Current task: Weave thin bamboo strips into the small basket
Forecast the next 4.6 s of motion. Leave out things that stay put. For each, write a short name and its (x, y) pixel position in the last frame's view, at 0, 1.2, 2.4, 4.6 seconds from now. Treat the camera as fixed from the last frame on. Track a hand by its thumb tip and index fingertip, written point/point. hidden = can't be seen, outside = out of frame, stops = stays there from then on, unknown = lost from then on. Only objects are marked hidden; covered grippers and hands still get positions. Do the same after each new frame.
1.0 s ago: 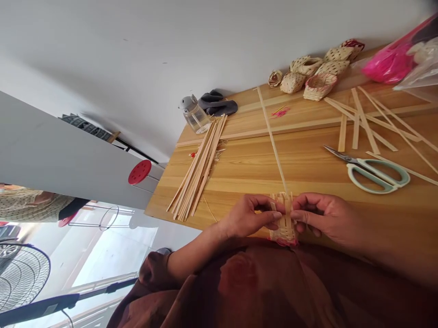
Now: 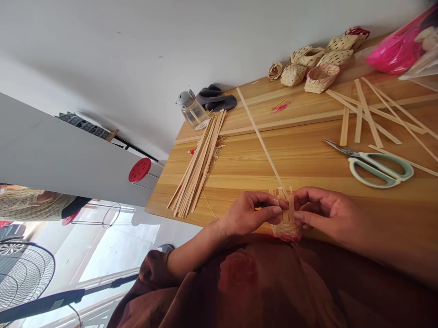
small unfinished woven bamboo basket: (285, 218) (278, 217) (278, 222) (282, 219)
thin bamboo weaving strip: (261, 142) (227, 209) hidden (213, 226)
left hand: (289, 209)/(287, 210) (255, 205)/(255, 222) (269, 222)/(263, 220) (275, 221)/(269, 217)
right hand: (291, 211)/(287, 207) (280, 213)/(282, 203) (282, 239)/(273, 214) unknown

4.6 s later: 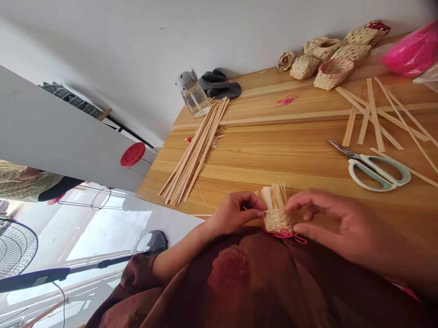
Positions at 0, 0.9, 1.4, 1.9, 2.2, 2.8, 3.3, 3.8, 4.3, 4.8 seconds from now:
small unfinished woven bamboo basket: (276, 213) (273, 213) (269, 210) (269, 210) (269, 209) (272, 216) (278, 216) (281, 217) (279, 220) (277, 223)
thin bamboo weaving strip: (205, 215) (208, 218) (209, 217) (210, 218) (210, 214) (212, 205) (213, 198) (214, 197) (211, 190) (219, 181)
left hand: (269, 215)/(264, 211) (267, 214)/(263, 212) (278, 228)/(267, 208) (279, 230)/(266, 210) (275, 228)/(263, 208) (263, 201)/(257, 191) (276, 210)/(265, 190) (283, 208)/(283, 192) (283, 222)/(286, 201) (284, 234)/(281, 215)

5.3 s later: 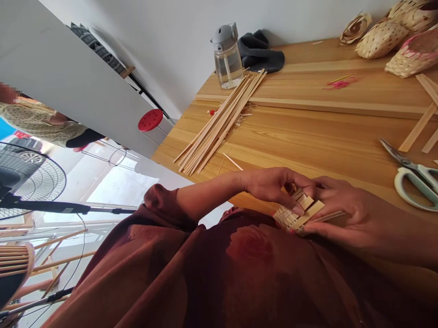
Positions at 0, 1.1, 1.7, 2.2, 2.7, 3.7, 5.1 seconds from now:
small unfinished woven bamboo basket: (296, 214) hidden (306, 208) (308, 210) (308, 209) (311, 211) (307, 209)
thin bamboo weaving strip: (235, 164) hidden (349, 142) (288, 164) (328, 195) (268, 244) (342, 151)
left hand: (308, 231)/(305, 209) (340, 227)/(346, 223) (306, 217)/(303, 203) (303, 221)/(306, 206) (306, 211)/(315, 204) (325, 207)/(315, 200) (318, 200)/(309, 202)
right hand: (304, 231)/(302, 235) (311, 209)/(306, 202) (315, 215)/(314, 210) (322, 204)/(316, 186) (318, 191)/(316, 188) (330, 190)/(326, 197) (318, 204)/(318, 211)

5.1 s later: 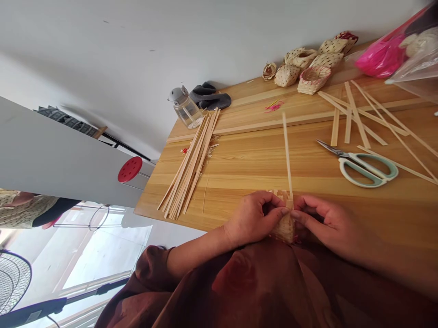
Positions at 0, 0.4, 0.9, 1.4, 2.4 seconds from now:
thin bamboo weaving strip: (288, 162) (252, 168) (237, 199) (221, 197) (229, 256)
left hand: (288, 209)/(283, 212) (285, 207)/(281, 213) (280, 205)/(268, 208) (279, 209)/(268, 211) (285, 226)/(277, 219)
right hand: (289, 213)/(294, 218) (290, 215)/(288, 211) (285, 220)/(288, 204) unknown

